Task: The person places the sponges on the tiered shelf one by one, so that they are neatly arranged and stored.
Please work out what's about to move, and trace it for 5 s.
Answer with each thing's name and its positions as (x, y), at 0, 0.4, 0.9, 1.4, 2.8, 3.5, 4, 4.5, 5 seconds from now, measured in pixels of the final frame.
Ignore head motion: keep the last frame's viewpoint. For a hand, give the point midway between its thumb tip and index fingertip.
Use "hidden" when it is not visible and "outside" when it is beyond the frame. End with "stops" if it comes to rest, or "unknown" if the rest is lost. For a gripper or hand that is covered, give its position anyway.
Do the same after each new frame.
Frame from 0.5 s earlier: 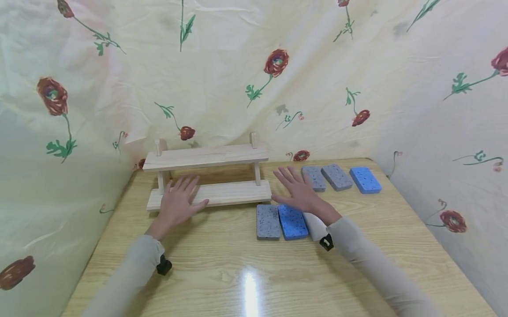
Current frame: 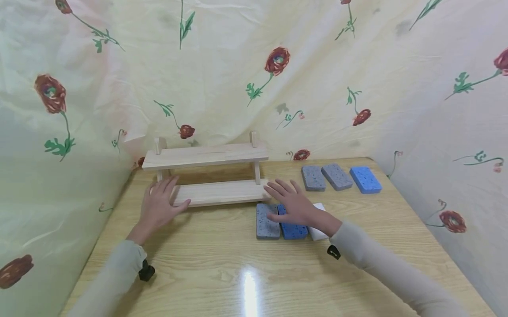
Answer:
gray speckled sponge: (267, 221) (267, 221) (267, 221) (267, 221) (267, 221) (266, 222) (264, 224) (259, 221) (253, 210)
left hand: (192, 189) (178, 191) (167, 193) (167, 195) stops
right hand: (274, 201) (277, 214) (280, 220) (281, 222) (279, 222) (278, 222) (277, 224) (273, 220) (267, 209)

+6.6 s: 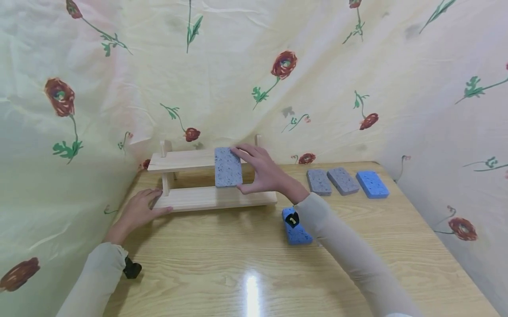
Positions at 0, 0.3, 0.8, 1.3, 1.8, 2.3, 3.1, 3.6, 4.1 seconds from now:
gray speckled sponge: (228, 167) (219, 159) (204, 149) (194, 148) (187, 151) (183, 155) (181, 157) stops
right hand: (243, 168) (234, 159) (219, 149) (208, 150) (201, 151) (197, 154) stops

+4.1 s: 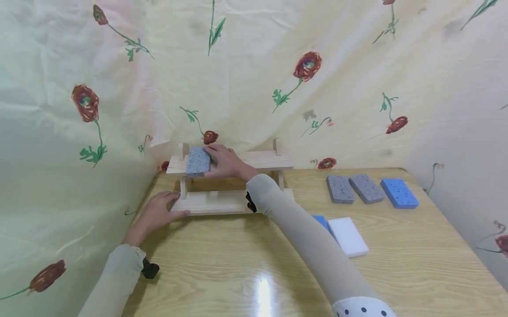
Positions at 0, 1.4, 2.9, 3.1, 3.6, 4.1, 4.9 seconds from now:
blue speckled sponge: (321, 222) (321, 222) (321, 222) (321, 222) (321, 222) (321, 222) (336, 237)
right hand: (212, 160) (221, 164) (317, 215) (322, 224) (330, 232) stops

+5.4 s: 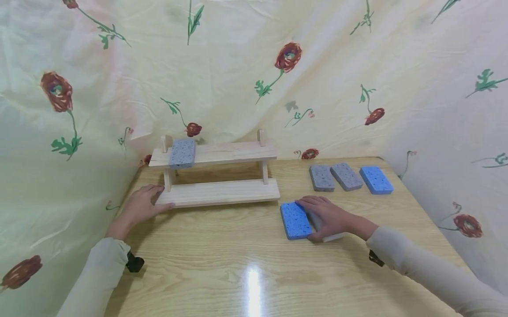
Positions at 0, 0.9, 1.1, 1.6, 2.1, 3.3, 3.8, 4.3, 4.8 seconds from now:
blue speckled sponge: (296, 220) (289, 223) (288, 222) (282, 216) (274, 206) (258, 171) (250, 160) (241, 151) (234, 147)
right hand: (310, 219) (306, 220) (304, 220) (298, 214) (290, 205) (275, 172) (267, 162) (258, 153) (250, 148)

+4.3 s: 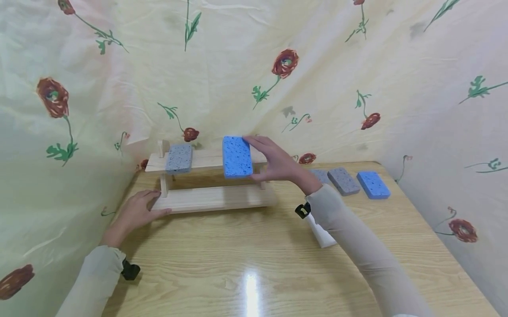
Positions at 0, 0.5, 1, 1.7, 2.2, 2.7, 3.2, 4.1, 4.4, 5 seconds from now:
blue speckled sponge: (237, 157) (230, 152) (223, 152) (215, 149) (211, 150) (209, 152) (207, 154) stops
right hand: (255, 157) (247, 153) (239, 152) (230, 148) (225, 149) (224, 152) stops

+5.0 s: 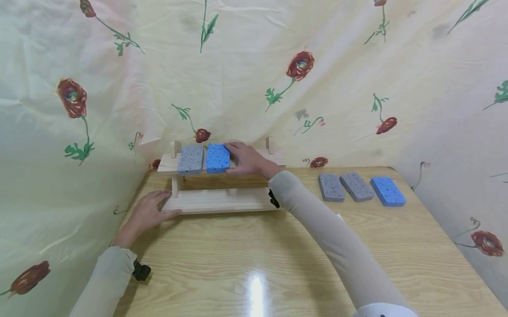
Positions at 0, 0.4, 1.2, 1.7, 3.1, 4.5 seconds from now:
right hand: (232, 157) (233, 157) (233, 157) (235, 159) (285, 187) (340, 226)

